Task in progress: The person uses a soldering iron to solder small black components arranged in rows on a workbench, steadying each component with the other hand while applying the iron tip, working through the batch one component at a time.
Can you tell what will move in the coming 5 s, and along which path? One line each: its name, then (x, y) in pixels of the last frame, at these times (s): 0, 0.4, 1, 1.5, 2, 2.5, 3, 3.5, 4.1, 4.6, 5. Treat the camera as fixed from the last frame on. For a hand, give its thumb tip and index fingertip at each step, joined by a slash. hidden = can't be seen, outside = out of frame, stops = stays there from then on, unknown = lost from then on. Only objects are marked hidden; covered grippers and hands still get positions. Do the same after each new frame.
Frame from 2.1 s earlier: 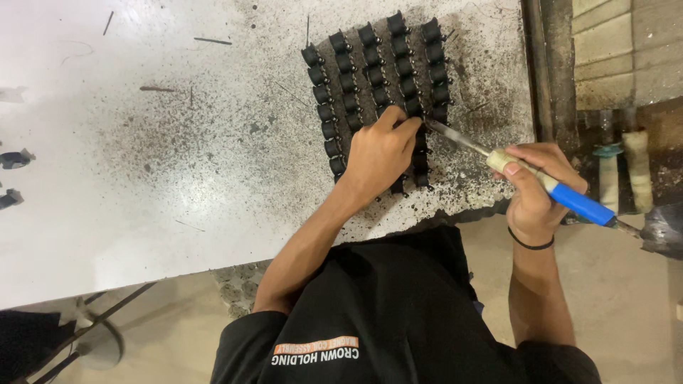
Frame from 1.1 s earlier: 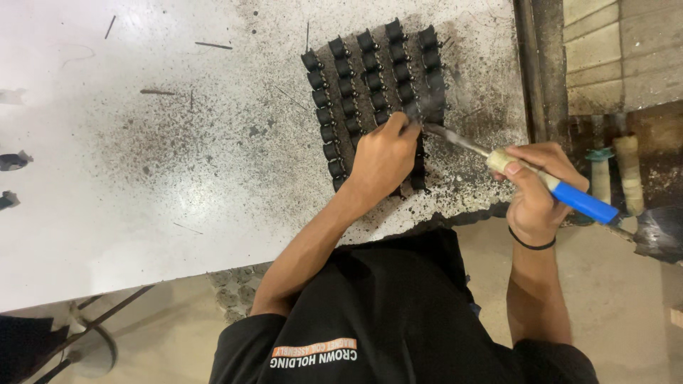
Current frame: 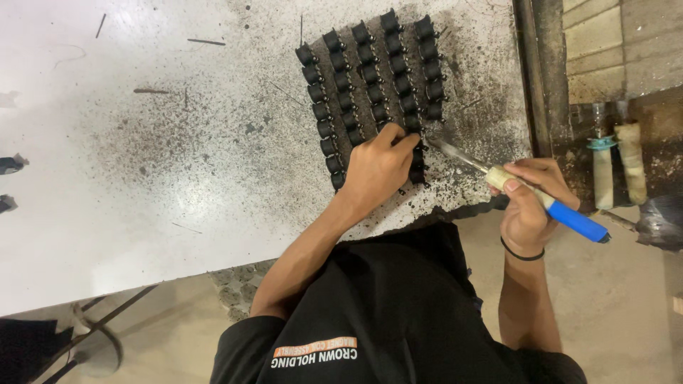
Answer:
soldering iron with blue and cream handle: (510, 185) (510, 182) (515, 184) (518, 181) (512, 208) (511, 209) (510, 217) (517, 214) (512, 233) stops
left hand: (408, 149)/(417, 137) (406, 148)/(417, 135) (409, 147)/(416, 138) (411, 144)/(415, 139) (409, 169)/(418, 155) (413, 178)/(420, 161) (409, 174)/(417, 157) (415, 169)/(420, 159) (414, 196)/(419, 179) stops
right hand: (514, 181)/(509, 172) (514, 180)/(508, 170) (518, 183)/(511, 173) (525, 181)/(516, 171) (519, 209)/(512, 199) (515, 209)/(508, 198) (512, 215)/(518, 204) (524, 214)/(522, 203) (519, 230)/(512, 220) stops

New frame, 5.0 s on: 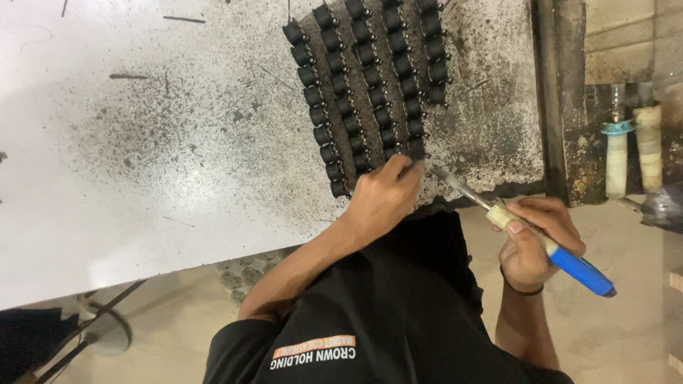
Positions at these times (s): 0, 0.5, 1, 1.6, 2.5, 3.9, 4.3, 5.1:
soldering iron with blue and cream handle: (512, 224) (517, 223) (518, 223) (544, 37) (522, 49) (537, 62) (527, 62) (531, 64)
thin solder wire: hidden hidden hidden (302, 179) (420, 5) outside (425, 23) (429, 25)
left hand: (414, 181)/(421, 165) (416, 180)/(421, 165) (415, 175)/(420, 161) outside (413, 4)/(419, 0) (409, 5)/outside (417, 29)/(422, 22) (421, 26)/(421, 24)
right hand: (522, 223)/(519, 210) (526, 220)/(530, 207) (531, 221)/(531, 210) (555, 27)/(546, 8) (526, 39)/(518, 25) (542, 50)/(533, 39) (530, 52)/(518, 40) (536, 53)/(522, 44)

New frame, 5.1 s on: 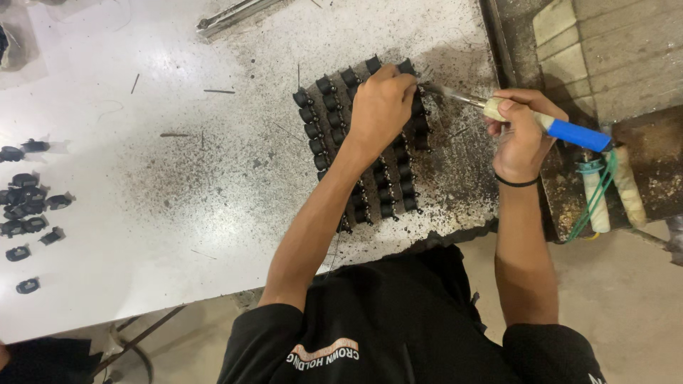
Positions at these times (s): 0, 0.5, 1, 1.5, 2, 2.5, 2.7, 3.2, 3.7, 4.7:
soldering iron with blue and cream handle: (510, 112) (511, 110) (520, 129) (515, 134) (515, 133) (516, 136) (519, 136) (524, 138) (512, 168) (519, 164)
thin solder wire: (418, 83) (415, 82) (409, 86) (422, 99) (421, 98) (421, 100) (418, 101) (418, 92) (425, 119) (425, 120)
left hand: (412, 85)/(412, 83) (408, 88)/(411, 82) (401, 92)/(402, 85) (413, 107)/(419, 100) (413, 105)/(417, 103) (413, 110)/(419, 103) (413, 109)/(420, 103) (416, 101)/(415, 93) (415, 129)/(423, 120) (417, 127)/(424, 119)
right hand: (513, 103)/(501, 96) (512, 102)/(501, 93) (525, 120)/(515, 110) (518, 126)/(506, 118) (518, 126)/(507, 116) (518, 130)/(509, 120) (521, 130)/(512, 120) (530, 131)/(519, 121) (517, 161)/(513, 150) (522, 158)/(514, 146)

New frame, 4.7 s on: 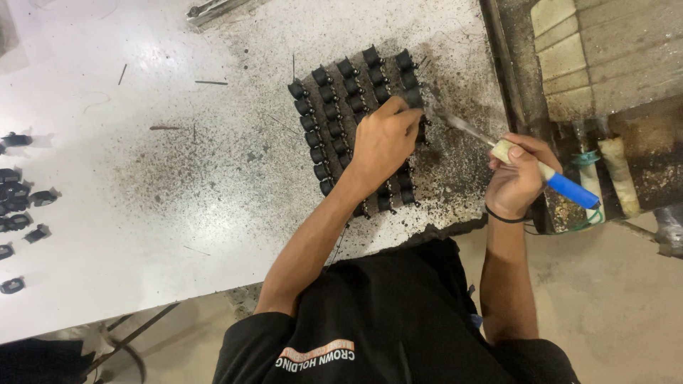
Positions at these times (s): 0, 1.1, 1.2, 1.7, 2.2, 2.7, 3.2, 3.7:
soldering iron with blue and cream handle: (515, 158) (505, 187) (505, 185) (509, 185) (507, 184) (508, 183) (548, 204) outside
thin solder wire: (422, 113) (424, 132) (424, 132) (423, 132) (424, 133) (423, 131) hidden hidden
left hand: (414, 120)/(421, 112) (413, 143)/(421, 132) (416, 143)/(424, 131) (418, 145)/(422, 134) (414, 139)/(420, 134) (418, 139)/(421, 135) (391, 132)/(393, 129) (237, 203)/(236, 203)
right hand: (519, 151)/(510, 139) (512, 181)/(506, 168) (512, 180)/(504, 167) (515, 181)/(508, 167) (517, 179)/(509, 166) (517, 177)/(510, 164) (567, 205)/(558, 190) outside/(682, 188)

